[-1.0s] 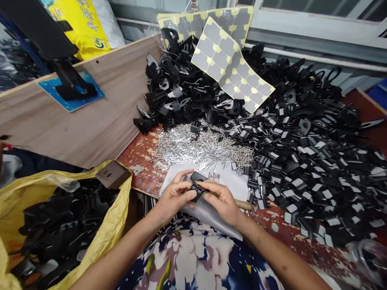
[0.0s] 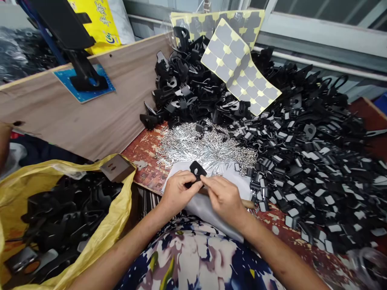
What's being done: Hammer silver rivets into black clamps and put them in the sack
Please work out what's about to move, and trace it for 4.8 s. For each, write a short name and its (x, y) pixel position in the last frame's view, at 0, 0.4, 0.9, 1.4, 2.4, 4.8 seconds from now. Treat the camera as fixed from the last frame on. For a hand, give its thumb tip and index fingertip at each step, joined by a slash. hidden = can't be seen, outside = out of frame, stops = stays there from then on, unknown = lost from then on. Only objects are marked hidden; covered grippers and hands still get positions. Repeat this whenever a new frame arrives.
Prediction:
black plastic clamp: (197, 172) (189, 174) (185, 178) (186, 178) (190, 176) hidden
left hand: (202, 181)/(197, 191) (190, 180)/(183, 190) (180, 179)/(177, 186) (182, 173)/(185, 178) (186, 179)/(183, 185) (165, 197)/(167, 197)
right hand: (210, 185)/(197, 179) (211, 153)/(208, 155) (218, 146)/(215, 147) (193, 179)/(184, 177) (184, 191)/(180, 191) (201, 123)/(203, 127)

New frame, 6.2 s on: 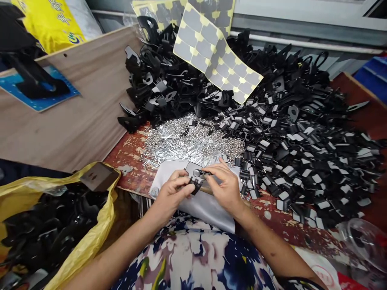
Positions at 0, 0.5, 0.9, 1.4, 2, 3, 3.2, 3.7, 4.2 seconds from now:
black plastic clamp: (195, 176) (196, 181) (189, 184) (177, 182) (175, 179) (190, 190) (183, 181) (181, 183) (176, 184)
small black clamp lever: (204, 173) (198, 180) (190, 184) (176, 187) (173, 184) hidden hidden hidden hidden
silver rivet: hidden hidden hidden hidden hidden hidden hidden (206, 176) (174, 184)
left hand: (196, 185)/(195, 192) (198, 184)/(201, 187) (191, 184)/(192, 189) (178, 187)/(178, 191) (177, 186)/(178, 186) (196, 199)/(186, 208) (188, 190)/(182, 197) (169, 179)/(176, 185) (173, 177)/(179, 182)
right hand: (207, 175)/(201, 173) (202, 179)/(194, 177) (200, 177)/(190, 173) (217, 151)/(216, 151) (198, 154)/(193, 157) (196, 198)/(203, 202) (218, 174)/(215, 177) (211, 173)/(208, 174) (182, 186)/(177, 189)

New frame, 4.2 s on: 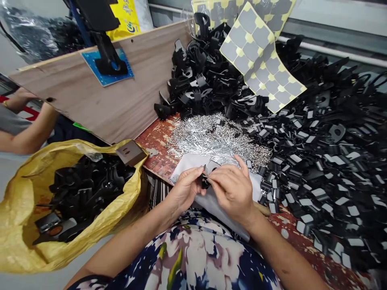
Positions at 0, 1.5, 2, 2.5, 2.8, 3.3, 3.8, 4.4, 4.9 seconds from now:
wooden-handled hammer: (257, 207) (223, 194) (216, 184) (227, 199) stops
black plastic clamp: (206, 176) (190, 202) hidden hidden hidden hidden hidden hidden hidden
black plastic clamp: hidden hidden hidden hidden hidden (239, 137) (205, 177) (201, 180) (227, 182)
small black clamp lever: hidden hidden hidden hidden hidden hidden hidden (241, 182) (227, 182)
left hand: (205, 168)/(207, 175) (186, 185)/(192, 191) unknown
right hand: (213, 179)/(208, 181) (233, 207)/(226, 190) (225, 195)/(219, 185) (246, 115)/(250, 109) (249, 113)/(248, 112) (248, 137)/(241, 144) (259, 168)/(247, 160) (250, 182)/(243, 176) (236, 181)/(226, 176)

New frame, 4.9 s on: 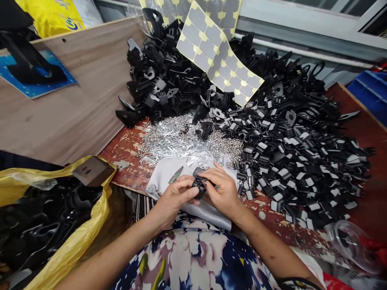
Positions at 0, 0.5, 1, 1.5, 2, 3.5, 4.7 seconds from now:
black plastic clamp: (199, 183) (195, 186) (191, 185) (184, 185) (180, 179) (182, 182) (172, 177)
small black clamp lever: (200, 182) (195, 188) (190, 190) (182, 189) (178, 184) hidden hidden
left hand: (202, 190)/(203, 192) (197, 190)/(201, 194) (191, 192)/(194, 192) (184, 191)/(186, 192) (182, 188)/(183, 187) (182, 187)/(176, 195) (169, 173)/(172, 183)
right hand: (208, 179)/(198, 177) (204, 185)/(192, 180) (209, 181)/(200, 179) (216, 151)/(216, 152) (231, 151)/(228, 153) (213, 161)/(210, 165) (179, 183)/(172, 187)

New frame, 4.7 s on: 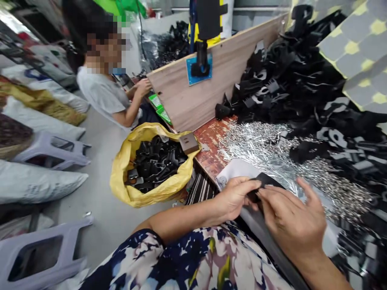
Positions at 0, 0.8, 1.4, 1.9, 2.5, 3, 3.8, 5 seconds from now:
wooden-handled hammer: hidden (288, 212) (265, 213) (295, 220) stops
black plastic clamp: (264, 187) (235, 210) (234, 210) (260, 204) hidden hidden hidden hidden
black plastic clamp: (304, 151) (304, 151) (304, 151) (304, 151) (306, 154) (266, 195) (258, 199) (281, 214)
small black clamp lever: hidden hidden hidden hidden hidden hidden (311, 213) (283, 214)
left hand: (266, 183)/(257, 192) (236, 192)/(238, 201) (233, 191)/(237, 198) (250, 191)/(251, 186) (255, 198)/(251, 196) (265, 195)/(258, 199) (258, 192)/(253, 194) (291, 219)/(284, 221)
right hand: (268, 198)/(260, 197) (302, 242)/(296, 216) (278, 233)/(271, 208) (273, 222)/(271, 224) (317, 158)/(304, 151) (334, 183)/(318, 171) (325, 218)/(311, 206) (287, 219)/(278, 213)

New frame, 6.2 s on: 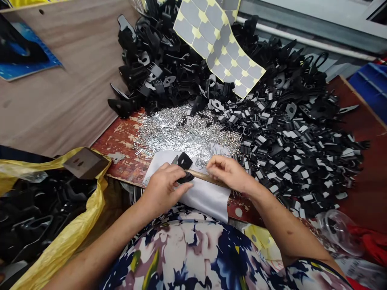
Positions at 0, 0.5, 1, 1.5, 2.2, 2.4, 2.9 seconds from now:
black plastic clamp: (184, 167) (181, 171) (178, 172) (172, 170) (172, 170) (169, 170) (169, 169)
silver rivet: hidden hidden hidden hidden hidden (202, 140) (167, 173)
left hand: (192, 183)/(187, 184) (186, 181)/(179, 190) (176, 177)/(171, 185) (171, 174)/(166, 183) (167, 173)/(163, 181) (159, 172)/(160, 178) (164, 165)/(168, 171)
right hand: (208, 170)/(208, 169) (212, 151)/(209, 153) (204, 147)/(203, 148) (201, 147)/(197, 150) (202, 147)/(197, 149) (206, 144)/(200, 144) (171, 171)/(172, 175)

